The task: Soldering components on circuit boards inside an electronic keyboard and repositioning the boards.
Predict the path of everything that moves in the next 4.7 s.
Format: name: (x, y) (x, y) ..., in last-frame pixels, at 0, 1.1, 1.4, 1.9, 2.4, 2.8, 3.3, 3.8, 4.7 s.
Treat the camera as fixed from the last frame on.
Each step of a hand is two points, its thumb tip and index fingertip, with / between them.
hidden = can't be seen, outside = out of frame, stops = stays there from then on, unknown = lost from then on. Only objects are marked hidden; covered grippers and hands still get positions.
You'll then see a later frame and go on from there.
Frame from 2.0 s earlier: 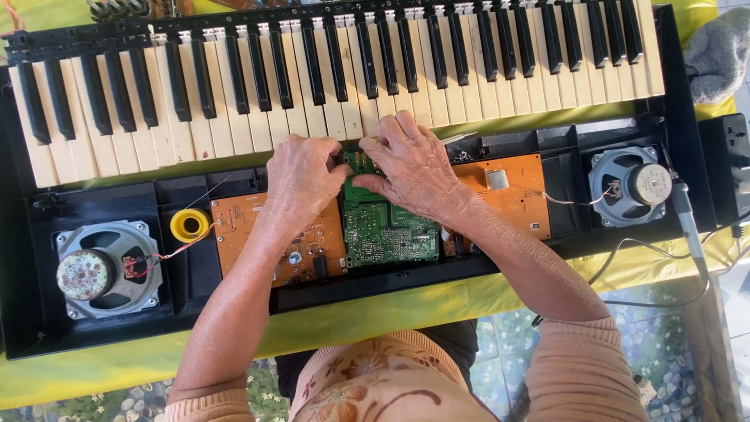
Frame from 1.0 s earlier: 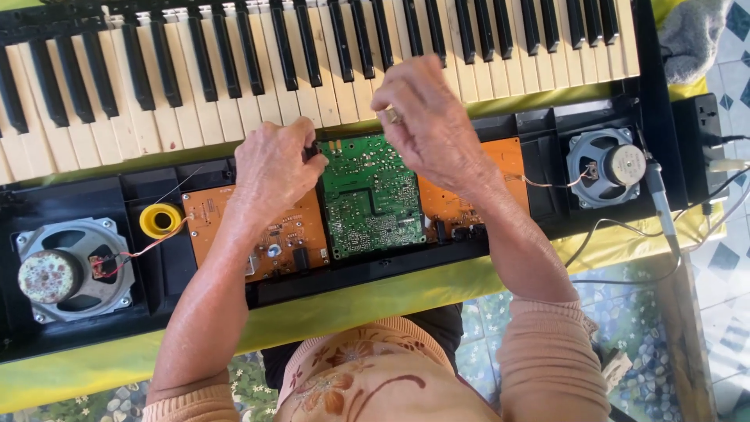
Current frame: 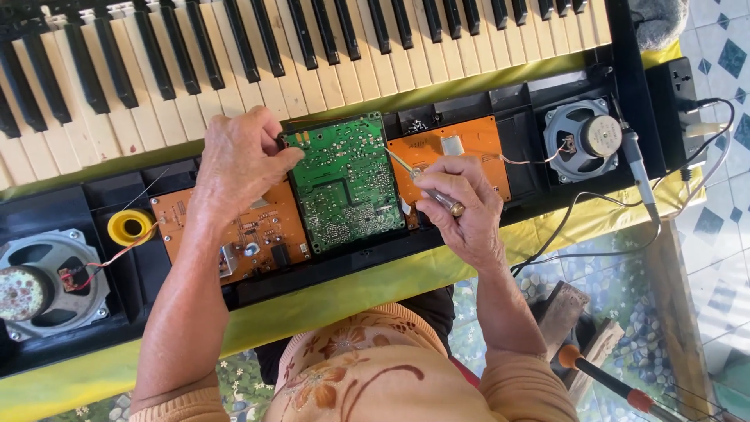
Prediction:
clear-handled screwdriver: (424, 183) (421, 169) (408, 171) (398, 182) (403, 183) (403, 183) (408, 185) (411, 191) (417, 185)
left hand: (290, 156)/(281, 147) (301, 176)/(282, 141) (303, 179)/(284, 145) (303, 178)/(286, 145) (306, 176)/(289, 136) (309, 182)/(289, 136) stops
right hand: (421, 197)/(417, 181) (417, 171)/(417, 165) (407, 180)/(407, 174) (384, 194)/(393, 186) (392, 191)/(399, 191) (391, 185)/(401, 188) (400, 188)/(405, 192) (402, 195)/(411, 199) (410, 179)/(415, 186)

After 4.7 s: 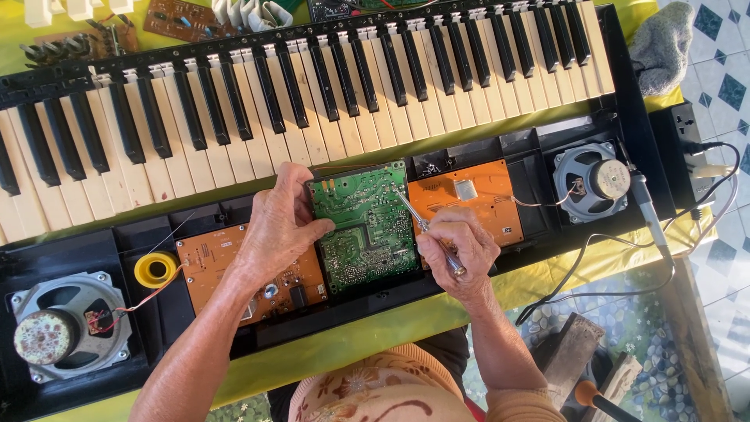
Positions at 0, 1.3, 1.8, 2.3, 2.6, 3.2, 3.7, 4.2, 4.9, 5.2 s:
clear-handled screwdriver: (431, 234) (424, 240) (412, 240) (411, 241) (411, 243) (388, 245) (385, 247) (400, 256) (404, 253) (414, 246)
right hand: (424, 229)/(429, 235) (415, 239)/(428, 241) (405, 247)/(415, 243) (405, 244)/(414, 244) (406, 245)/(414, 246) (378, 255)/(384, 255) (374, 265)/(382, 258) (396, 275)/(400, 263) (394, 266)/(398, 265) (423, 242)/(421, 245)

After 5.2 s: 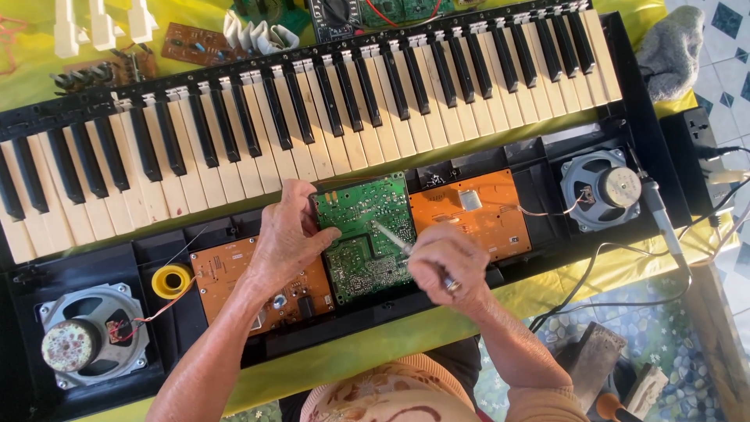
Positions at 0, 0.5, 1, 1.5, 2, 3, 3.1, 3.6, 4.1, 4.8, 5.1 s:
clear-handled screwdriver: (415, 254) (563, 181) (606, 262) (570, 219) (554, 214) (550, 209) stops
right hand: (424, 251)/(423, 253) (561, 182)/(583, 180) (606, 265)/(607, 262) (575, 235)/(576, 229) (554, 232)/(570, 223) (674, 260)/(634, 277) (700, 275)/(657, 271) (670, 291)/(659, 277) (697, 258)/(700, 258) (650, 229)/(663, 225) (655, 225)/(662, 216)

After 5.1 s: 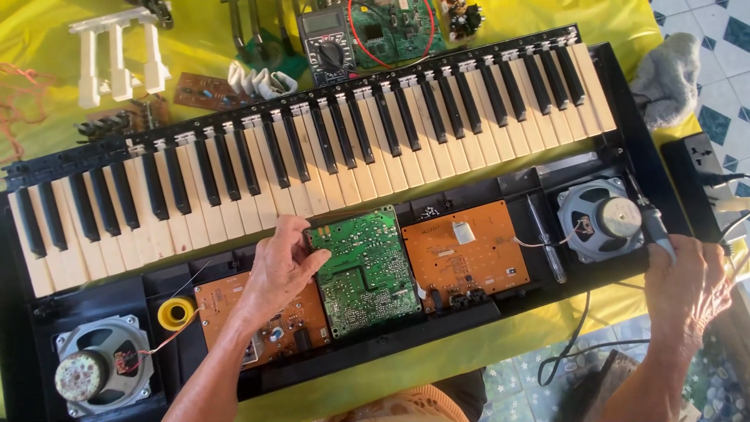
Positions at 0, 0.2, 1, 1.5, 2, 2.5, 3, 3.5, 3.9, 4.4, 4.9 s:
grey soldering iron: (659, 234) (679, 235) (594, 248) (449, 271) (451, 274) (434, 310) (491, 347) (502, 277) (453, 273) (449, 283) (453, 284)
left hand: (326, 253)/(308, 234) (325, 252)/(308, 233) (324, 251)/(310, 228) (317, 259)/(298, 224) (329, 275)/(304, 240) (406, 280)/(407, 271) (457, 306)/(468, 300) (299, 268)/(316, 271) (343, 299)/(326, 254) (341, 301)/(319, 251) (340, 304)/(322, 259)
right hand: (664, 252)/(672, 242) (680, 251)/(690, 242) (587, 250)/(603, 236) (461, 276)/(458, 258) (462, 281)/(463, 258) (432, 329)/(438, 306) (498, 311)/(459, 246) (490, 271)/(480, 217) (449, 271)/(436, 217) (440, 283)/(429, 224) (452, 290)/(435, 233)

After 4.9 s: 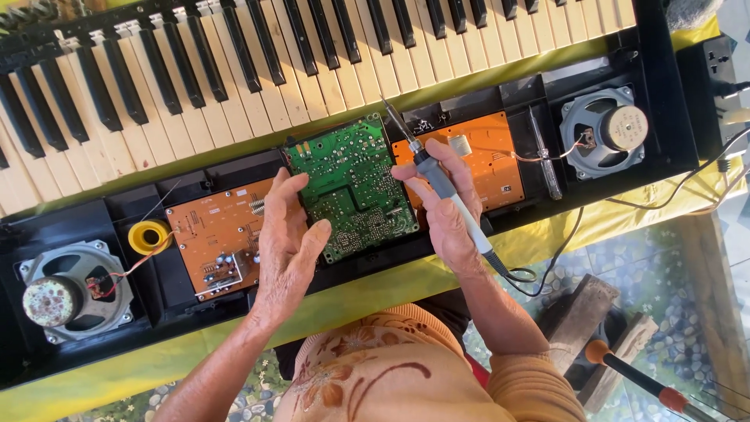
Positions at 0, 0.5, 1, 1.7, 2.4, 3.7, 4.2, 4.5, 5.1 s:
green and tan circuit board: (352, 188) (352, 194) (356, 200) (368, 221) (353, 191) (340, 213) (332, 207) (334, 198) (341, 202)
grey soldering iron: (449, 197) (453, 201) (457, 214) (461, 242) (405, 216) (411, 172) (398, 174) (394, 181) (389, 173)
left hand: (325, 223)/(303, 176) (314, 221)/(296, 178) (312, 229)/(303, 183) (329, 251)/(326, 201) (310, 203)/(341, 148) (307, 234)/(318, 216) (276, 230)/(268, 160) (284, 222)/(274, 169) (293, 234)/(284, 187)
right hand: (447, 204)/(429, 146) (454, 212)/(433, 155) (448, 224)/(430, 175) (456, 260)/(445, 211) (373, 241)/(351, 177) (374, 157)/(376, 125) (368, 149)/(352, 126) (365, 146)/(341, 126) (367, 149)/(338, 126)

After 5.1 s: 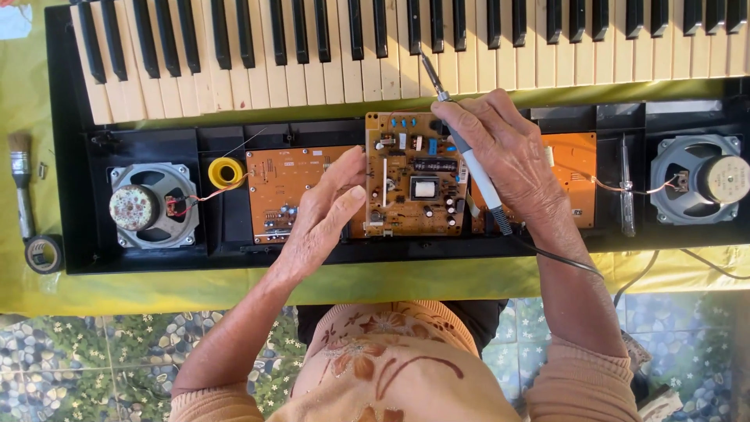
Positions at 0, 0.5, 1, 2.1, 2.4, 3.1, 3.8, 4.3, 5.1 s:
grey soldering iron: (471, 158) (473, 160) (474, 160) (522, 166) (545, 160) (574, 141) (595, 149) (584, 134) (596, 126)
left hand: (366, 193)/(362, 149) (363, 186)/(370, 155) (391, 187)/(396, 154) (442, 200)/(455, 158) (441, 199)/(459, 168) (440, 199)/(457, 172) (445, 180)/(455, 149) (449, 164)/(453, 131) (447, 158)/(453, 129)
right hand: (454, 130)/(436, 99) (452, 130)/(434, 103) (447, 132)/(441, 109) (481, 133)/(507, 115) (487, 122)/(509, 108) (525, 110)/(535, 101) (533, 109)/(537, 112) (544, 107)/(532, 110) (559, 100)/(546, 101)

